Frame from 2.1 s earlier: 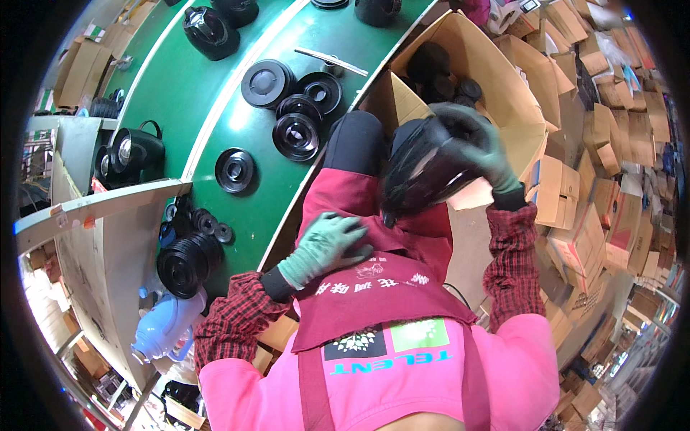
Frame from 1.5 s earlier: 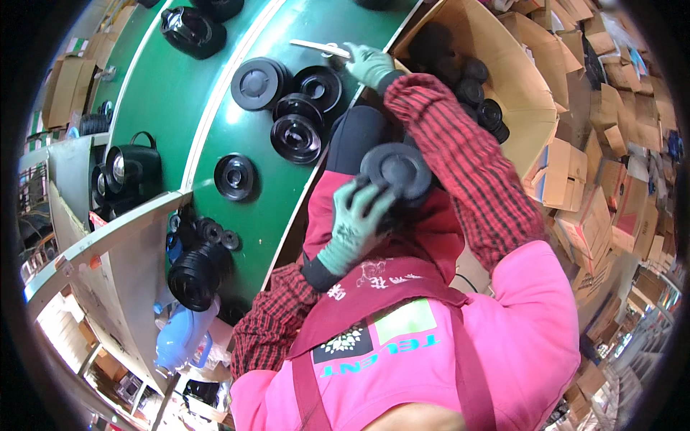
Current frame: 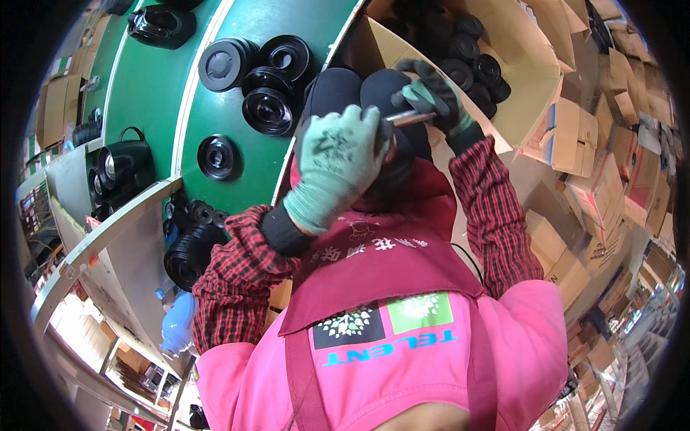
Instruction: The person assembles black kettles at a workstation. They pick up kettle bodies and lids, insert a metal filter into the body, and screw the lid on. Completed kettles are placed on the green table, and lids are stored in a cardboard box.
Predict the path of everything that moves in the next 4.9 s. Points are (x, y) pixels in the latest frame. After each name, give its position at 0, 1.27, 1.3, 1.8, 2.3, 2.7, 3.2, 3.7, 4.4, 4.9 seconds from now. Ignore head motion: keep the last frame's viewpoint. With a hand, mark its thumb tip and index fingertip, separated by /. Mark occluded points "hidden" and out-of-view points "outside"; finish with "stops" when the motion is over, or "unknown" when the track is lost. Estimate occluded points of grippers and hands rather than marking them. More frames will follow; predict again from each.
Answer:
black kettle body: (388, 172) (388, 172) (388, 172) (388, 172) (388, 172) (358, 152) (223, 143) (152, 124) (133, 74) (133, 74)
black kettle body: (125, 165) (125, 165) (125, 165) (125, 165) (125, 165) (125, 165) (125, 165) (125, 165) (117, 149) (167, 140)
metal T-handle wrench: (397, 120) (335, 120) (335, 119) (312, 134) (336, 130) (325, 16) (299, 12) stops
left hand: (382, 132)/(375, 116) (331, 115)/(326, 109) (342, 122)/(344, 124) (313, 130)/(300, 131) (317, 129)/(334, 106) (348, 184)/(337, 124) (179, 171)/(200, 138) (177, 149)/(136, 130) (130, 131)/(108, 140) (194, 186)/(196, 169)
right hand: (405, 90)/(394, 73) (292, 102)/(284, 94) (290, 100)/(283, 91) (274, 108)/(273, 106) (348, 137)/(372, 128) (332, 28)/(343, 17) (318, 128)/(297, 99) (182, 125)/(176, 97) (354, 53)/(350, 42) (224, 159)/(197, 149)

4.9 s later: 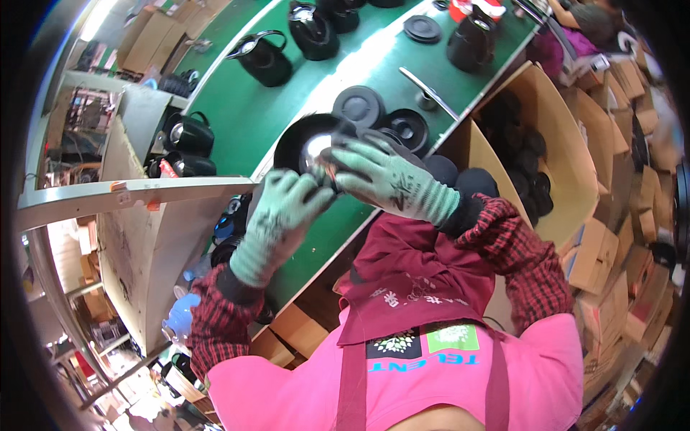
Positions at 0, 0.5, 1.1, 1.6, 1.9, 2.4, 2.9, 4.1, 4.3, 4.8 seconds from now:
black kettle body: (318, 156) (405, 244) (360, 262) (293, 183) (260, 201) (295, 236) (361, 248) (406, 253) (417, 243) (435, 238)
round black lid: (378, 166) (378, 166) (378, 166) (356, 181) (349, 204) (370, 188) (415, 226) (469, 237) (479, 232) hidden
left hand: (315, 207)/(328, 194) (365, 272)/(372, 253) (356, 273)/(355, 246) (315, 193)/(294, 177) (292, 212)/(272, 197) (305, 243)/(295, 219) (346, 251)/(346, 224) (364, 238)/(370, 206) (380, 240)/(382, 201) (386, 221)/(388, 184)
right hand: (356, 198)/(340, 179) (455, 264)/(458, 242) (388, 227)/(383, 204) (368, 184)/(367, 161) (364, 229)/(356, 217) (337, 225)/(331, 182) (402, 275)/(406, 193) (464, 199)/(430, 192) (480, 212)/(448, 190) (489, 197)/(458, 183)

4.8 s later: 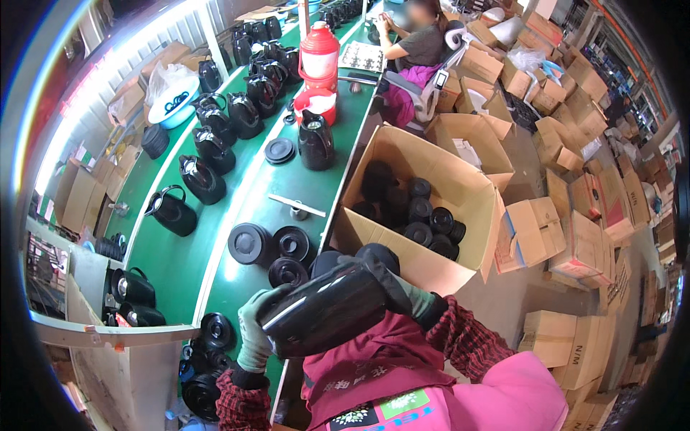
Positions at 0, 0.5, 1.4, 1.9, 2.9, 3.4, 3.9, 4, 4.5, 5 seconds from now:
black kettle body: (326, 310) (327, 312) (380, 313) (382, 281) (360, 315) stops
metal T-handle wrench: (298, 208) (298, 208) (298, 208) (298, 208) (353, 279) (341, 283) (349, 299) (353, 292) (322, 299) (302, 312)
left hand: (289, 314)/(280, 287) (301, 298)/(285, 269) (374, 339)/(372, 316) (348, 342)/(331, 319) (350, 281)/(342, 275) (341, 287)/(331, 273) (333, 245)/(335, 242) (338, 243)/(339, 232) (316, 283)/(302, 278) (323, 301)/(310, 305)
right hand: (364, 259)/(339, 261) (354, 270)/(333, 260) (393, 274)/(367, 265) (388, 262)/(376, 236) (360, 273)/(344, 265) (357, 269)/(337, 262) (360, 351)/(355, 342) (363, 333)/(358, 325) (298, 286)/(283, 279) (277, 302)/(269, 297)

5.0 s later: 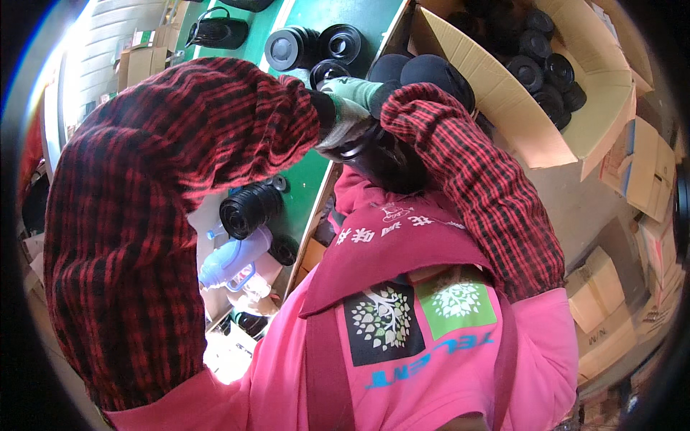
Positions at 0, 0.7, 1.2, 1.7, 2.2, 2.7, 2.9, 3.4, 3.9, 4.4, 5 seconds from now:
black kettle body: (388, 162) (388, 162) (388, 162) (248, 97) (249, 23) (239, 24) stops
black kettle body: (192, 114) (192, 114) (192, 114) (192, 114) (188, 107) (217, 95) (248, 107) (349, 166) (346, 182) (312, 179) (298, 175)
metal T-handle wrench: (350, 124) (370, 126) (382, 11) outside stops
round black lid: (329, 74) (329, 74) (329, 74) (329, 74) (329, 74) (329, 74) (329, 74) (329, 74) (329, 74) (320, 104) (322, 117)
left hand: (370, 116)/(359, 118) (354, 121)/(369, 101) (369, 141)/(359, 88) (222, 121)/(235, 105) (201, 88)/(181, 101) (231, 106)/(220, 99) (242, 139)/(225, 125) (336, 202)/(342, 186) (325, 190)/(334, 176) (317, 195)/(327, 182) (279, 192)/(286, 177)
right hand: (319, 111)/(313, 105) (376, 118)/(397, 114) (409, 27)/(411, 19) (326, 61)/(307, 34) (251, 25)/(264, 21) (245, 88)/(215, 78) (265, 115)/(250, 110) (357, 175)/(351, 144) (348, 175)/(327, 138) (341, 115)/(323, 95) (326, 144)/(310, 110)

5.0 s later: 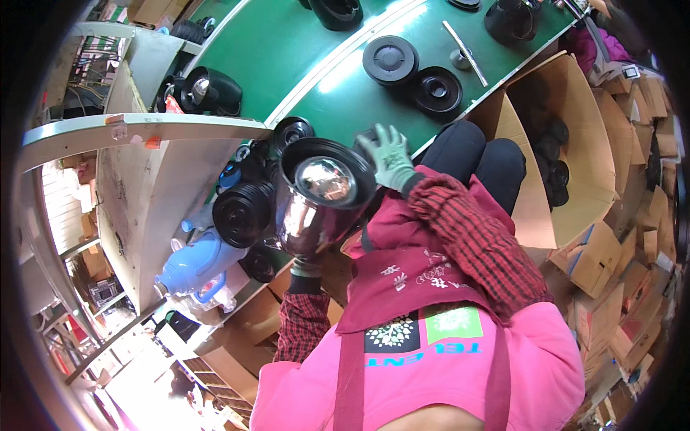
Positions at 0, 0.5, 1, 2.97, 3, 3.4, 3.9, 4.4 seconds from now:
black kettle body: (321, 196) (388, 203) (405, 209) (456, 202) (453, 207) (472, 217) (470, 225) (479, 202)
round black lid: (372, 145) (461, 190) (479, 205) (513, 210) (509, 213) hidden hidden hidden
left hand: (304, 211)/(314, 195) (371, 214)/(381, 193) (393, 221)/(402, 201) (428, 191)/(441, 150) (435, 195)/(449, 152) (478, 268)/(492, 225) (468, 261)/(478, 235) (474, 224)/(483, 162)
right hand: (360, 173)/(360, 132) (440, 241)/(457, 149) (455, 247)/(474, 164) (500, 184)/(488, 162) (494, 187)/(483, 165) (488, 206)/(477, 176) (497, 206)/(469, 184) (489, 176)/(485, 157)

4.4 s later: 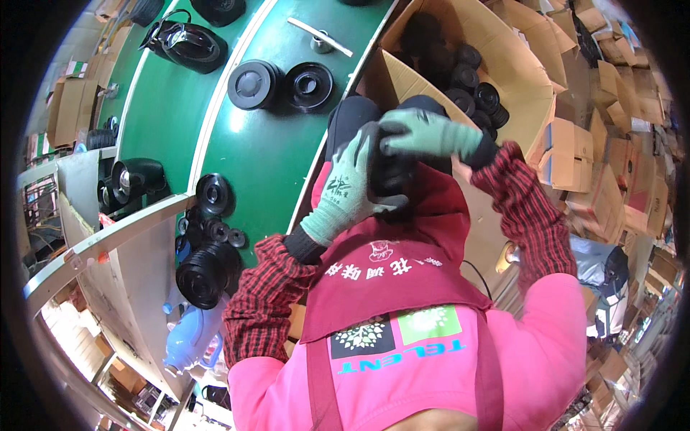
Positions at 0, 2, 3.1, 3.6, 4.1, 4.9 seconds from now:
black kettle body: (390, 172) (383, 188) (383, 188) (383, 188) (355, 186) (166, 78)
metal T-handle wrench: (320, 39) (353, 156) (382, 154) (359, 42) (326, 34) (326, 34)
round black lid: hidden (380, 158) (380, 158) (380, 158) (355, 180) hidden
left hand: (395, 196)/(371, 134) (358, 143)/(352, 146) (377, 157)/(388, 146) (337, 155)/(328, 133) (335, 196)/(304, 156) (154, 153)/(129, 166)
right hand: (388, 142)/(378, 125) (320, 124)/(325, 117) (388, 189)/(387, 186) (362, 53)/(361, 31) (374, 121)/(360, 92) (187, 88)/(192, 79)

